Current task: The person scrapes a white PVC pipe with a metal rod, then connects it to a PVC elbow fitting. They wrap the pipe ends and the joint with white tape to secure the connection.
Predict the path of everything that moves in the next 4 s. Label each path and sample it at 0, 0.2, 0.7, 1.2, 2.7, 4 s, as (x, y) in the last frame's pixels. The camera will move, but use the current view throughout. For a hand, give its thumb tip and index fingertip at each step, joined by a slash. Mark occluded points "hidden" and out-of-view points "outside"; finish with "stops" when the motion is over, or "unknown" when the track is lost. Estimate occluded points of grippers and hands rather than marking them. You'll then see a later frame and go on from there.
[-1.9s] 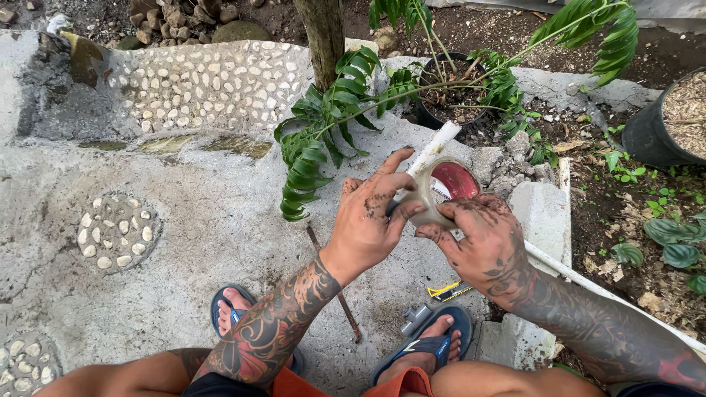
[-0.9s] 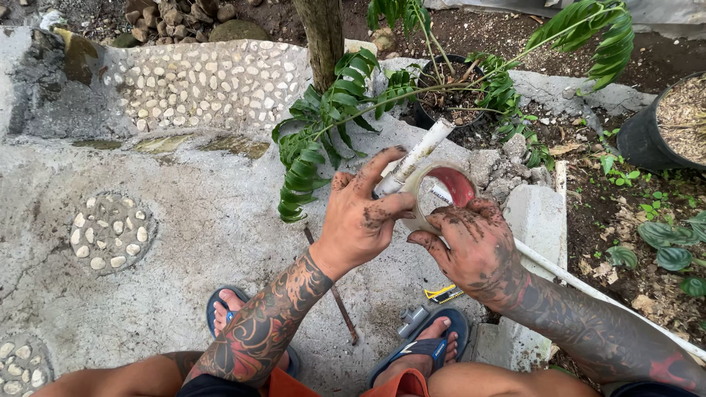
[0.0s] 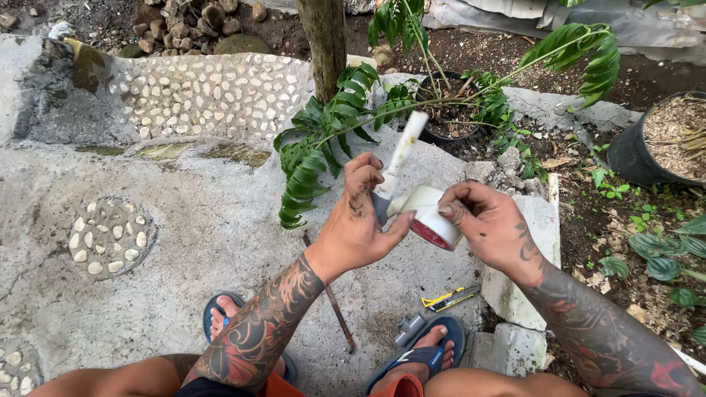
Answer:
roll of white tape with red core: (432, 217) (435, 225) (441, 230) (433, 241) (426, 190) (448, 243)
white PVC pipe with grey elbow: (387, 187) (394, 198) (409, 212) (413, 210) (380, 239) (390, 196)
left hand: (419, 223)/(381, 170) (428, 257)/(386, 172) (426, 236)/(405, 193) (414, 227)/(411, 205) (404, 231)/(412, 196) (405, 204)/(385, 202)
right hand: (442, 209)/(442, 207) (442, 209)/(443, 205) (424, 213)/(437, 212) (433, 212)/(436, 198) (426, 221)/(418, 207) (469, 215)/(439, 228)

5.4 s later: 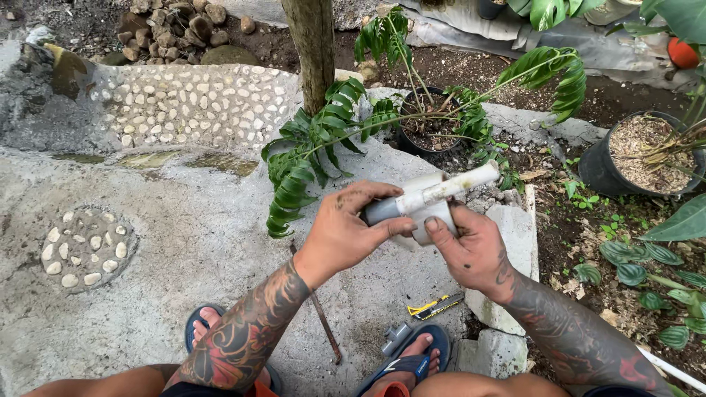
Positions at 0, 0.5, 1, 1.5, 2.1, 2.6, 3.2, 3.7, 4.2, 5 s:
roll of white tape with red core: (428, 210) (428, 204) (424, 204) (413, 183) (425, 221) (427, 225) (433, 213) (426, 199) (419, 225) (438, 226)
white PVC pipe with grey elbow: (386, 210) (388, 213) (368, 250) (377, 212) (371, 195) (390, 213) (393, 228) (390, 247) (353, 199) (373, 202)
left hand: (409, 231)/(398, 193) (407, 204)/(396, 196) (406, 230)/(409, 233) (387, 224)/(403, 207) (380, 208)/(389, 187) (398, 226)/(401, 196) (410, 235)/(408, 215) (406, 242)/(427, 214) (377, 222)/(398, 212) (391, 222)/(393, 195)
right hand: (432, 226)/(427, 225) (426, 216)/(425, 211) (410, 247)/(409, 219) (469, 179)/(447, 167) (444, 175)/(408, 202) (423, 217)/(416, 231) (438, 234)/(430, 230) (429, 237)/(416, 220) (489, 175)/(436, 190) (435, 231)/(423, 220)

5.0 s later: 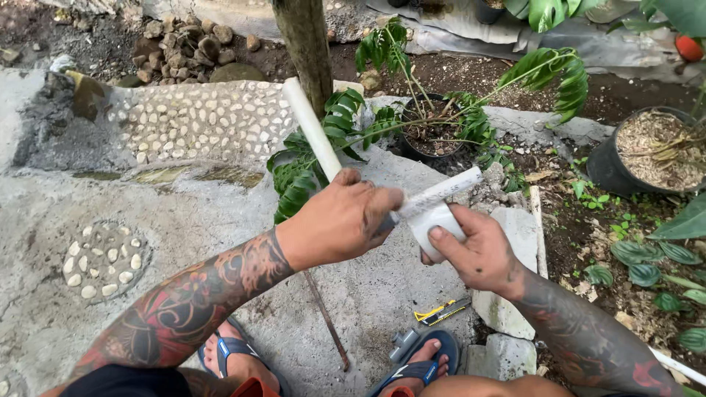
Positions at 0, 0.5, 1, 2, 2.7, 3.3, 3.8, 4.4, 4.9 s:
roll of white tape with red core: (435, 229) (431, 220) (412, 229) (411, 222) (427, 215) (420, 207) (439, 203) (438, 196) (432, 188)
white PVC pipe with grey elbow: (370, 207) (381, 228) (376, 270) (345, 197) (386, 229) (376, 236) (388, 203) (377, 249) (382, 216)
left hand: (387, 227)/(388, 200) (399, 241)/(394, 212) (389, 259)/(381, 284) (370, 210)/(400, 185) (405, 242)/(393, 222) (395, 234)/(403, 233) (421, 222)/(392, 188) (405, 220)/(394, 245) (392, 177)/(409, 195)
right hand: (431, 234)/(420, 224) (435, 234)/(425, 227) (418, 268)/(403, 242) (411, 231)/(423, 208) (430, 221)/(422, 219) (425, 223)/(418, 213) (439, 207)/(432, 200) (419, 240)/(420, 220) (431, 200)/(433, 190)

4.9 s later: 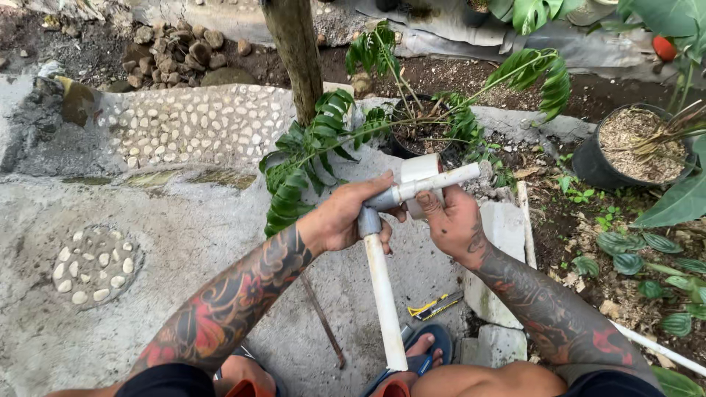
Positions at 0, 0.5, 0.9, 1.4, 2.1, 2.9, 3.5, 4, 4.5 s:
roll of white tape with red core: (421, 184) (430, 200) (429, 207) (422, 201) (427, 200) (421, 202) (428, 198) (428, 202) (586, 180)
white PVC pipe with grey elbow: (373, 212) (397, 177) (395, 186) (378, 220) (383, 194) (389, 221) (389, 204) (389, 199) (507, 165)
left hand: (381, 173)/(399, 191) (375, 212)/(405, 187) (389, 202)/(412, 177) (388, 234)/(401, 196) (377, 179)/(360, 176) (401, 228)/(393, 213) (393, 212)/(382, 186) (394, 181)/(390, 190) (546, 175)/(530, 185)
right hand: (420, 195)/(422, 186) (432, 177)/(420, 181) (424, 195)/(416, 193) (419, 212)/(422, 197) (422, 182)/(417, 188) (424, 228)/(415, 213) (424, 192)/(419, 190) (419, 206)/(426, 187) (545, 195)/(560, 178)

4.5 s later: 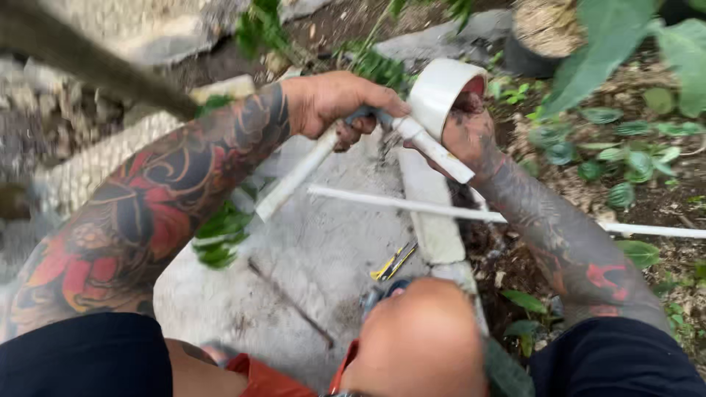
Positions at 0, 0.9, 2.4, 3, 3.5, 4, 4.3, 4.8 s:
roll of white tape with red core: (445, 97) (464, 47) (458, 70) (443, 47) (438, 55) (437, 58) (434, 60) (444, 73)
white PVC pipe with grey elbow: (360, 115) (416, 73) (432, 87) (435, 76) (418, 67) (424, 78) (422, 80) (439, 94)
left hand: (398, 111)/(393, 125) (429, 88)/(427, 87) (445, 89)/(444, 68) (435, 85)/(434, 69) (428, 66)/(426, 50) (433, 78)/(432, 61) (433, 79)/(432, 65) (448, 96)/(445, 86)
right hand: (415, 128)/(419, 106) (474, 67)/(462, 74) (475, 86)/(460, 86) (468, 93)/(451, 93) (413, 89)/(402, 92) (412, 98)/(402, 104) (411, 103)/(400, 107) (417, 118)/(410, 120)

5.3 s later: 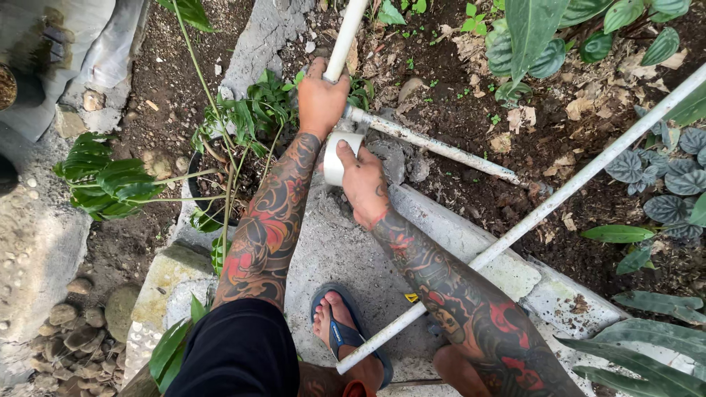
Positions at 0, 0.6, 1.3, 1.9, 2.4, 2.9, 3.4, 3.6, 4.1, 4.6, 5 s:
roll of white tape with red core: (343, 158) (349, 138) (349, 138) (349, 138) (349, 138) (382, 88) (336, 120) (342, 119) (345, 97) (321, 144) (280, 148)
white PVC pipe with grey elbow: (332, 77) (339, 71) (356, 64) (347, 77) (353, 79) (353, 75) (347, 75) (348, 73) (354, 68) (363, 60) (369, 56)
left hand: (347, 70)/(334, 71) (354, 68)/(341, 66) (363, 72)/(354, 57) (368, 97)/(366, 94) (372, 89)/(374, 83) (368, 82)/(365, 77) (351, 72)/(353, 83) (356, 82)/(351, 87) (368, 60)/(363, 67) (379, 54)/(368, 62) (382, 59)/(366, 67)
right hand: (342, 145)/(332, 147) (372, 163)/(375, 157) (394, 108)/(401, 123) (389, 104)/(395, 124) (388, 86)/(386, 114) (423, 30)/(414, 37) (393, 50)/(378, 51) (398, 49)/(376, 57) (401, 52)/(384, 56) (376, 123)/(363, 118) (344, 146)/(339, 142)

